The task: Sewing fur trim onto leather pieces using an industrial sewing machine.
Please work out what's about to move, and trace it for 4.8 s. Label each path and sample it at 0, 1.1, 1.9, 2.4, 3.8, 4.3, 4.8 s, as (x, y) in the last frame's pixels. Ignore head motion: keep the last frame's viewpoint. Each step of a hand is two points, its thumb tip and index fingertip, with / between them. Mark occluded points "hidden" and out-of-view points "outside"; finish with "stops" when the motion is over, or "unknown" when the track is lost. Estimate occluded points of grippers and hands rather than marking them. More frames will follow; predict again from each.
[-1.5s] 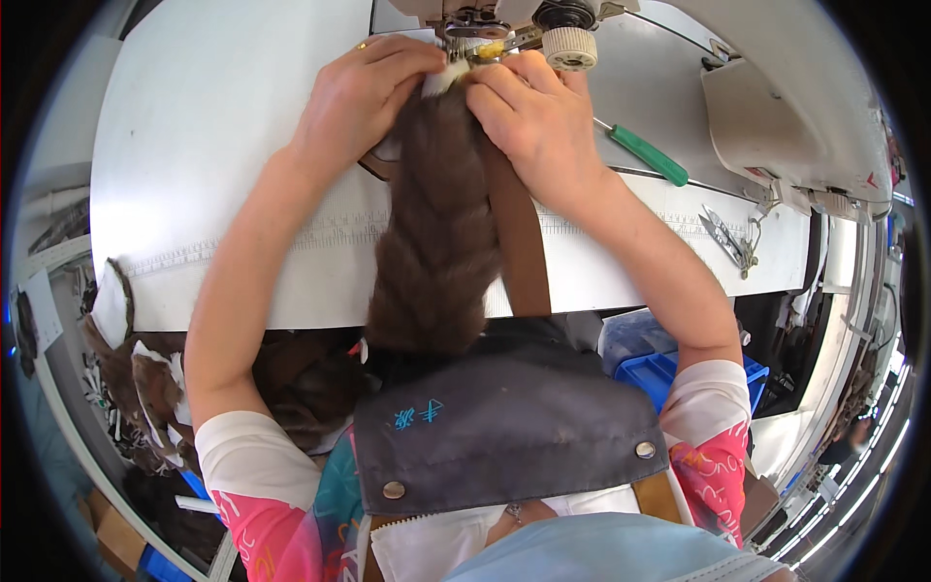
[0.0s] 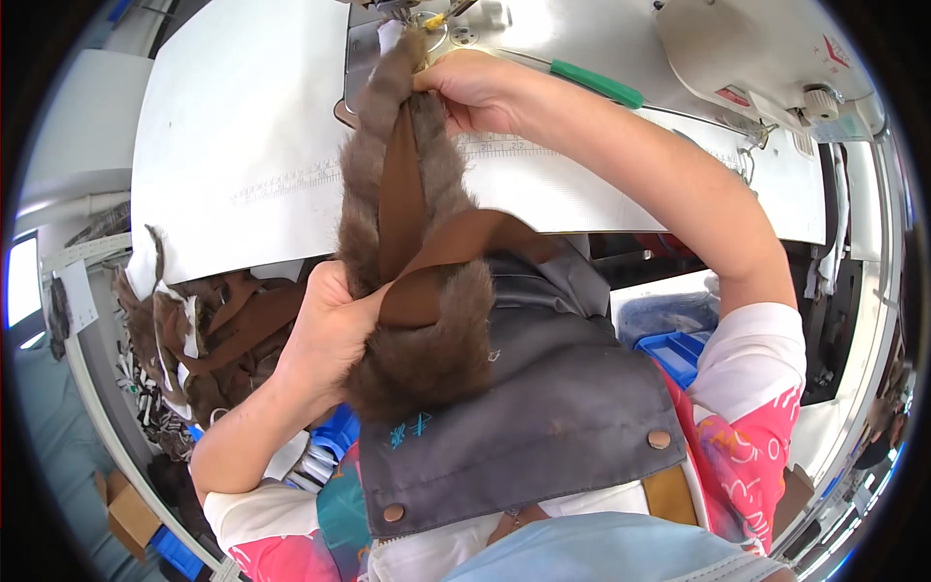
brown fur piece with white backing and brown strap: (412, 240) (417, 217) (420, 174) (423, 173) (425, 177) (421, 165) (421, 173)
green-handled awl: (586, 80) (586, 80) (574, 83) (450, 94) (457, 120) (457, 140) (453, 119)
left hand: (409, 279)/(429, 270) (381, 120)/(376, 87) (421, 124)/(420, 77) (414, 128)/(417, 79) (415, 123)/(421, 77) (415, 106)/(419, 72) (414, 89)/(416, 51)
right hand: (399, 76)/(397, 91) (422, 265)/(403, 279) (595, 99)/(605, 78) (451, 121)/(469, 90) (476, 141)/(458, 99) (479, 164)/(452, 114) (458, 156)/(461, 103)

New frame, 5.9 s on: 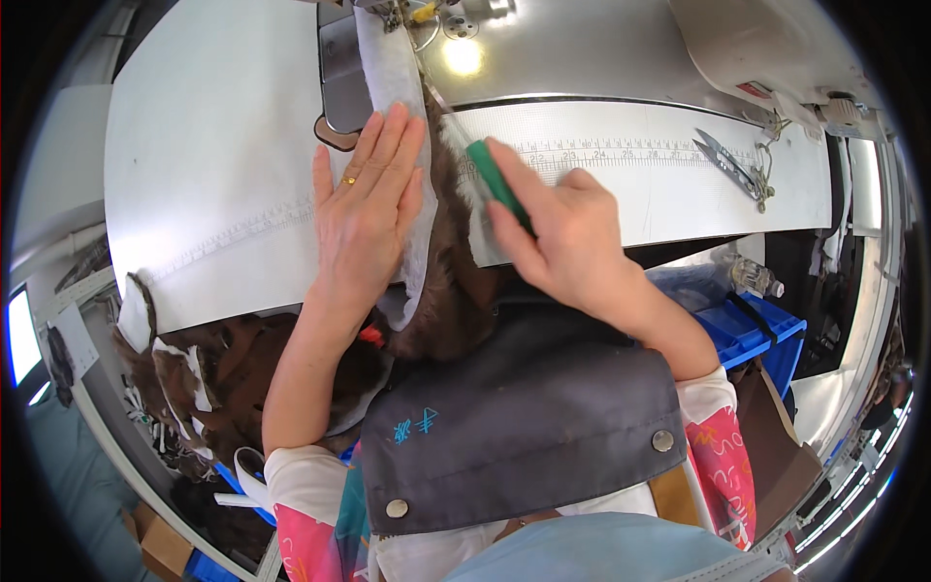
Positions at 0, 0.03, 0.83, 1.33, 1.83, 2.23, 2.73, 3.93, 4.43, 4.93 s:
brown fur piece with white backing and brown strap: hidden hidden (431, 179) (423, 172) (409, 179) (409, 184) (433, 183) (432, 162) (430, 159) (426, 145)
green-handled awl: (487, 170) (481, 173) (479, 215) (465, 150) (520, 205) (513, 203) (505, 271) (515, 157) (527, 234) (485, 161)
right hand: (497, 203)/(488, 142) (495, 206)/(486, 145) (511, 244)/(475, 187) (483, 172)/(450, 116) (548, 235)/(517, 180) (538, 227)/(505, 180) (550, 294)/(507, 262) (525, 194)/(510, 131) (549, 255)/(514, 206) (506, 192)/(483, 134)

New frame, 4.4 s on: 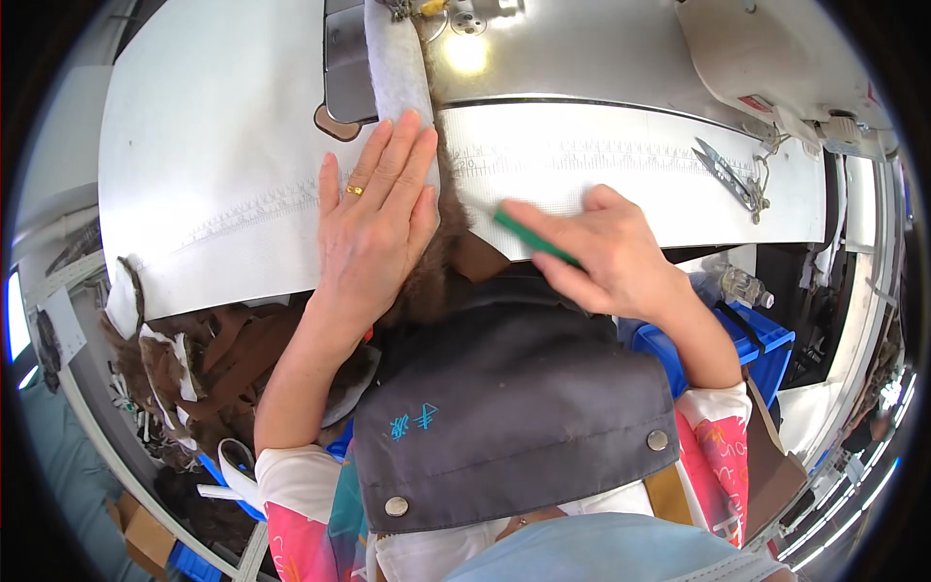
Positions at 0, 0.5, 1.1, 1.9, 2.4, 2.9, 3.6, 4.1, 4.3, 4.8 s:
brown fur piece with white backing and brown strap: (429, 153) (426, 138) (423, 121) (411, 164) (403, 170) (428, 152) (415, 113) (414, 110) stops
green-handled awl: (524, 233) (485, 158) (505, 112) (492, 87) (509, 174) (489, 264) (458, 190) (479, 110) (459, 116) (467, 110)
right hand: (545, 255)/(512, 204) (505, 190)/(485, 130) (533, 140)/(495, 91) (518, 115)/(491, 68) (537, 198)/(506, 161) (526, 290)/(495, 249) (476, 203)/(462, 139) (490, 144)/(490, 97) (469, 142)/(470, 93) (475, 143)/(478, 96)

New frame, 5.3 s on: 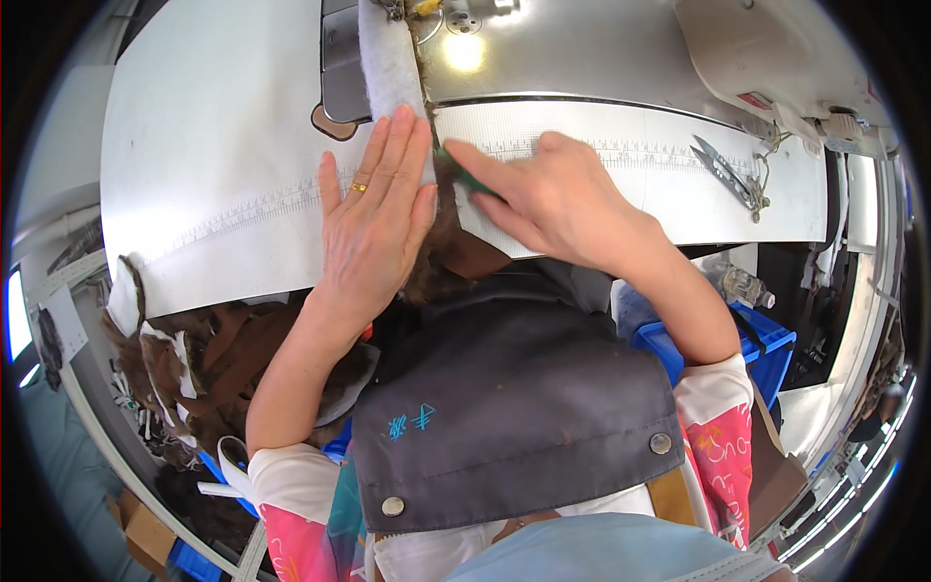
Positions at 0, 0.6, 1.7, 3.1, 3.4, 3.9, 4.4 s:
brown fur piece with white backing and brown strap: (406, 105) (405, 101) (416, 112) (406, 79) (401, 83) (403, 77) (398, 71)
green-handled awl: (465, 175) (472, 88) (479, 122) (422, 287) (508, 154) (493, 138) (477, 123)
left hand: (422, 188)/(420, 126) (425, 195)/(427, 132) (408, 100)/(407, 61) (422, 143)/(421, 102) (418, 153)/(417, 110) (416, 150)/(417, 102) unknown
right hand: (488, 192)/(464, 146) (501, 118)/(474, 72) (488, 162)/(484, 104) (426, 290)/(419, 263) (533, 188)/(518, 136) (471, 187)/(447, 119) (497, 151)/(478, 99)

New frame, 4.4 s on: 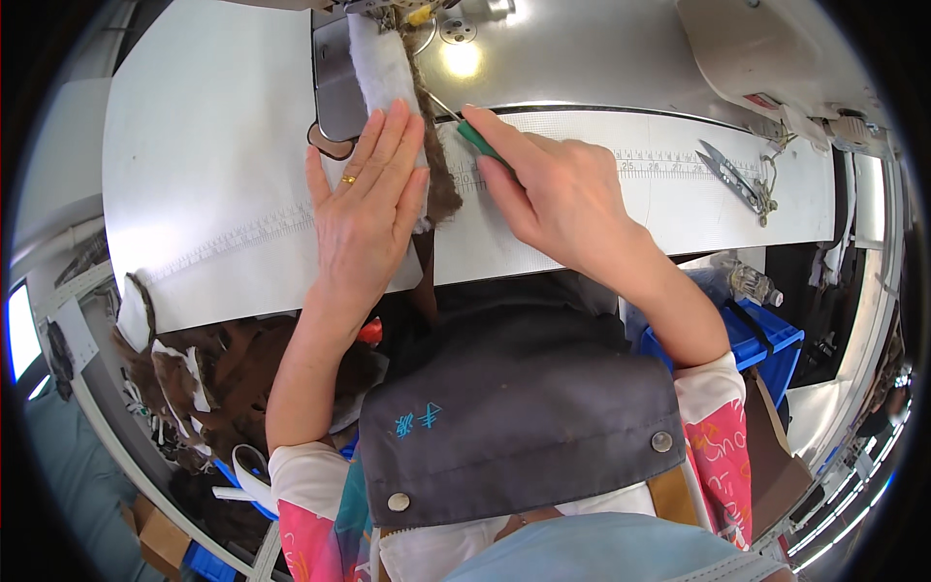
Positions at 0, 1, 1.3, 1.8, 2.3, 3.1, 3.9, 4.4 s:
green-handled awl: (474, 137) (454, 166) (445, 142) (444, 137) (463, 207) (444, 176) (425, 252) (407, 284)
right hand: (497, 165)/(474, 113) (485, 193)/(456, 140) (464, 176)/(450, 113) (453, 169)/(454, 115) (492, 231)/(464, 180) (466, 208)/(450, 150) (449, 220)/(438, 206) (415, 260)/(394, 248)

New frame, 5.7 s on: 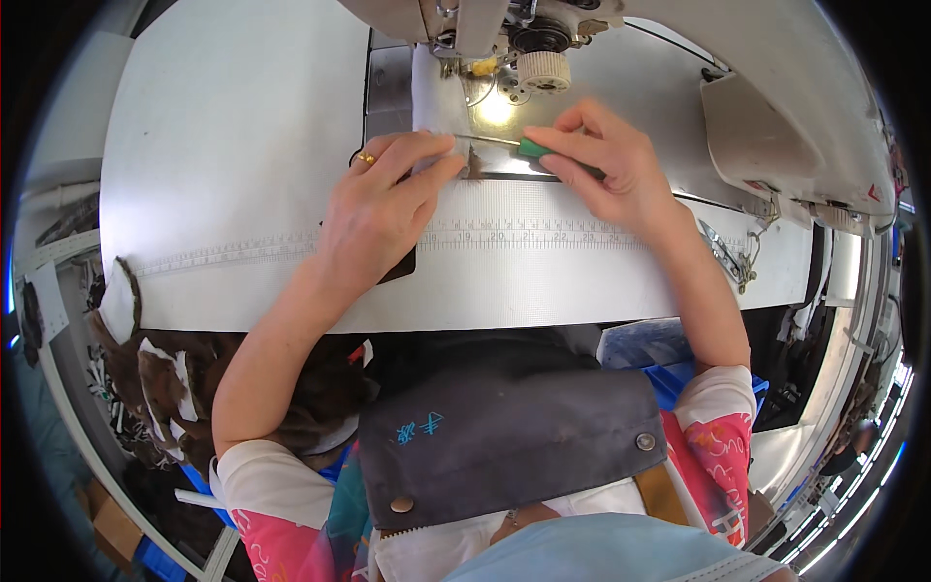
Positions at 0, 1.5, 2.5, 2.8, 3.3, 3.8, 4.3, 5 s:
brown fur piece with white backing and brown strap: (439, 105) (423, 74) hidden hidden hidden hidden hidden hidden
green-handled awl: (532, 148) (629, 133) (637, 112) (627, 114) (634, 129) (642, 148) stops
second brown fur piece with white backing and brown strap: (163, 381) (163, 381) (163, 381) (169, 364) (821, 191) (538, 271) (481, 271) (467, 280)
left hand: (427, 180)/(453, 161) outside (188, 496)/(165, 492) (140, 340)/(134, 318) unknown
right hand: (547, 157)/(530, 133) (629, 137)/(624, 110) (644, 108)/(640, 78) (628, 104)/(626, 76) (616, 346)/(614, 209) (601, 297)/(596, 264) (597, 383)/(607, 347) (499, 314)/(489, 271)

